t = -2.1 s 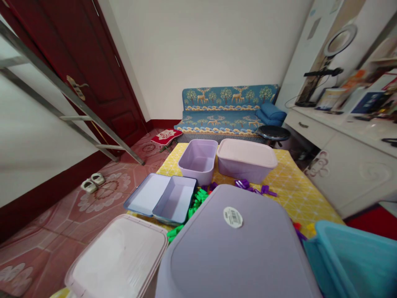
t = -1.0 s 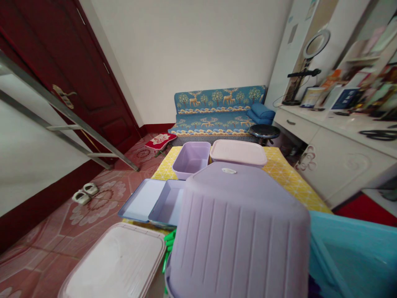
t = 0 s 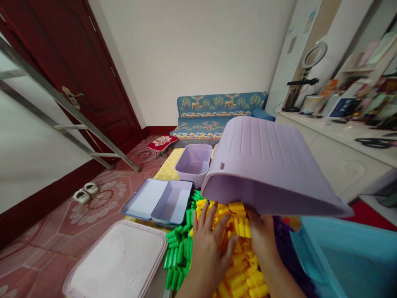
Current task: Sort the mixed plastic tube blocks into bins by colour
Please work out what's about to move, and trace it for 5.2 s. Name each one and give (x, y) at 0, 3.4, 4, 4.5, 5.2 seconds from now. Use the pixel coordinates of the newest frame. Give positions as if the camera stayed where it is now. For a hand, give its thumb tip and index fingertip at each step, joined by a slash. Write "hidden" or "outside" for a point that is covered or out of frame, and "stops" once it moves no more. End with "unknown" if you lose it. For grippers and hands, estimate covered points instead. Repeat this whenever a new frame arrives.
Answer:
lavender plastic bin: (270, 170) (294, 188) (294, 185) stops
long pink bin lid: (232, 155) (232, 155) (237, 155) (234, 152) (196, 111)
left hand: (231, 237)/(232, 215) (196, 261)/(202, 243) (202, 265)/(209, 248) (201, 267)/(206, 249) (112, 247)/(114, 232)
right hand: (246, 206)/(241, 207) (303, 187)/(299, 185) (256, 168)/(255, 166) (255, 161)/(256, 163) (220, 156)/(221, 160)

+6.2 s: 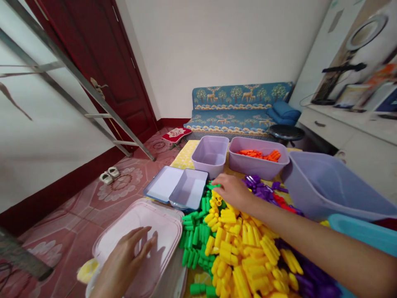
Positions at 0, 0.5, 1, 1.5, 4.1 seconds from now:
lavender plastic bin: (329, 186) (329, 186) (329, 186) (329, 186) (256, 160)
lavender plastic bin: (257, 159) (256, 158) (257, 157) (259, 157) (194, 150)
bunch of orange tube blocks: (259, 155) (260, 154) (262, 152) (266, 151) (203, 146)
left hand: (152, 239)/(152, 230) (189, 211)/(191, 201) (246, 182)/(251, 177) (250, 176)/(249, 172) (164, 176)/(166, 166)
right hand: (216, 188)/(211, 187) (284, 161)/(281, 156) (271, 168)/(269, 166) (273, 164)/(271, 164) (290, 174)/(282, 178)

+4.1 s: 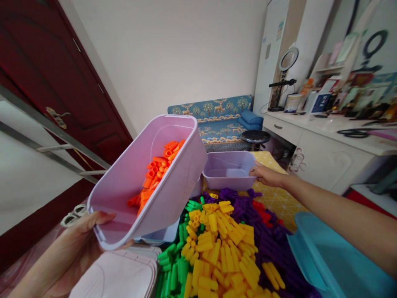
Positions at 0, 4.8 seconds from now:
lavender plastic bin: (230, 171) (210, 165)
lavender plastic bin: (152, 180) (276, 199)
bunch of orange tube blocks: (158, 175) (200, 273)
left hand: (118, 218)/(125, 203) (218, 241)/(206, 209)

